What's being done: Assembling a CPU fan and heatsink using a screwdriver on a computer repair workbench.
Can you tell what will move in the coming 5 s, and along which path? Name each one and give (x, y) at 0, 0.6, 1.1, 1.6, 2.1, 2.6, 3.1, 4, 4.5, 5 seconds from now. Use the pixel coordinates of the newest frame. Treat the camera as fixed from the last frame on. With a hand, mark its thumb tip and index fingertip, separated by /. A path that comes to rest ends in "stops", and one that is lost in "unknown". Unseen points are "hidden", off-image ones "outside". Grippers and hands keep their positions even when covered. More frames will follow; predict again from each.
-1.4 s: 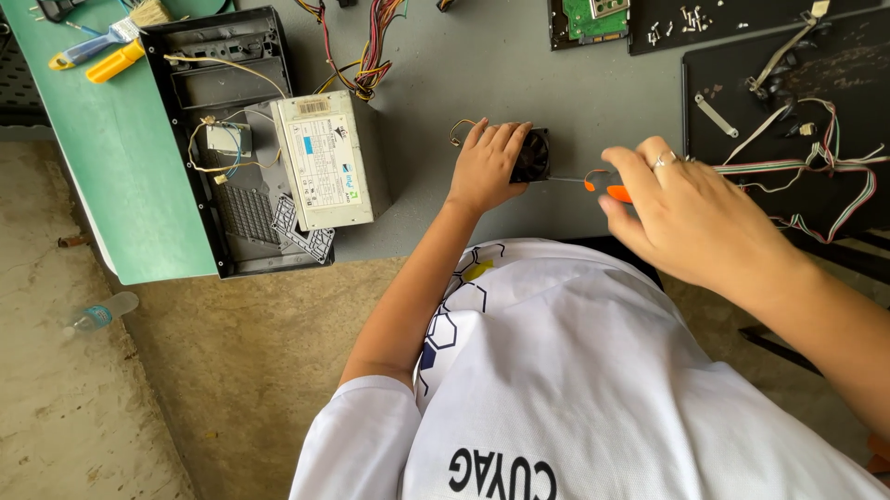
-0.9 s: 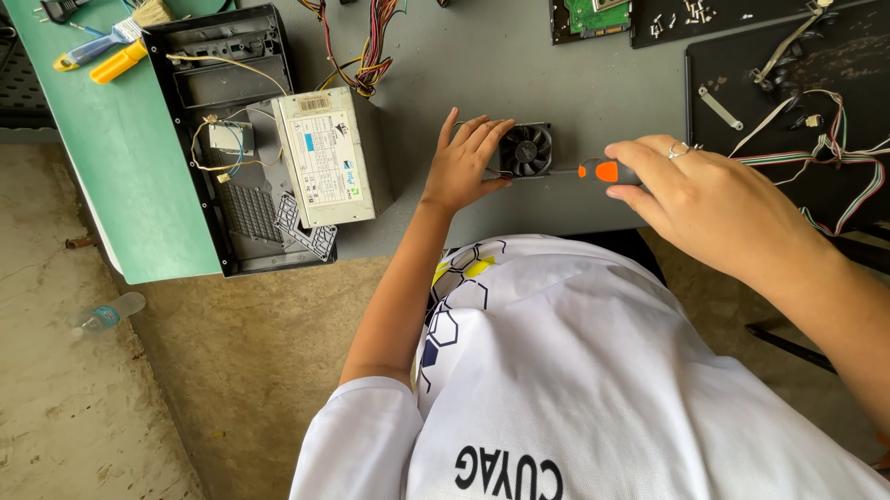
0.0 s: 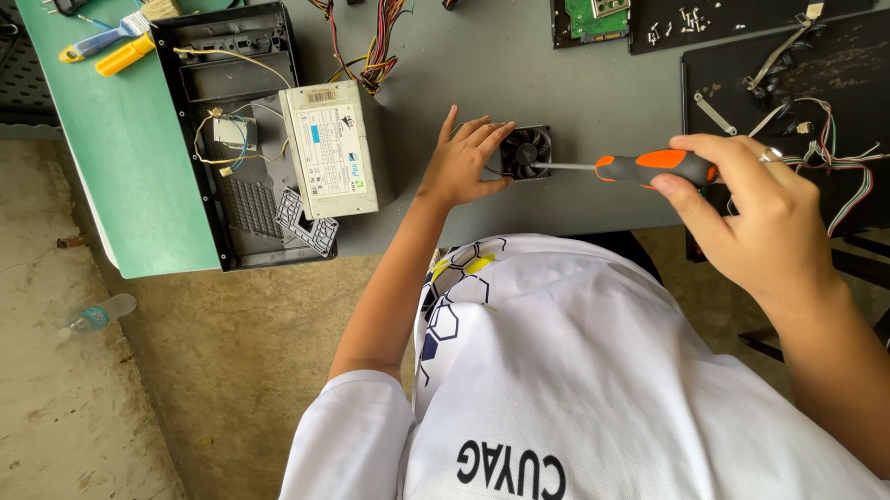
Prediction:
orange and gray screwdriver: (619, 168) (576, 192) (555, 182) (543, 180) (545, 190) (544, 190) (550, 185) (559, 178) (573, 170) (548, 180)
right hand: (661, 178)/(677, 148) (597, 212)/(604, 184) (574, 200)/(572, 141) (540, 190)/(580, 178) (553, 213)/(561, 185) (554, 202)/(562, 178) (544, 190)/(585, 176) (560, 208)/(557, 187) (563, 185)/(622, 189) (563, 198)/(562, 167)

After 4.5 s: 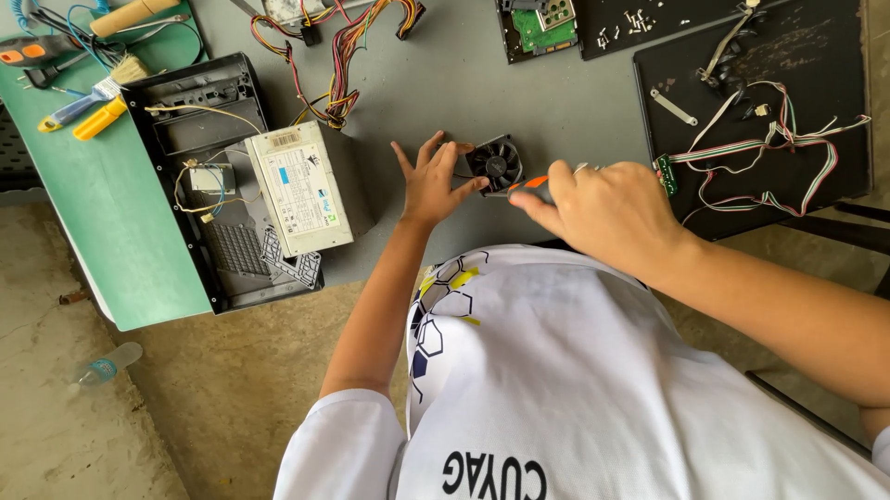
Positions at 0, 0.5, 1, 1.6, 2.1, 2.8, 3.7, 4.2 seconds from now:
orange and gray screwdriver: (528, 187) (506, 200) (501, 187) (520, 191) (512, 198) (502, 200) (550, 209) (596, 143)
left hand: (488, 180)/(470, 154) (488, 181)/(468, 156) (488, 181)/(468, 156) (488, 181)/(468, 156) (488, 180)/(468, 155) (488, 181)/(467, 156) (487, 176)/(470, 147) (477, 169)/(469, 187)
right hand: (521, 202)/(577, 200) (523, 214)/(517, 186) (507, 202)/(537, 181) (536, 209)/(542, 180) (519, 209)/(530, 171) (510, 222)/(523, 188) (578, 210)/(594, 187) (619, 198)/(635, 178)

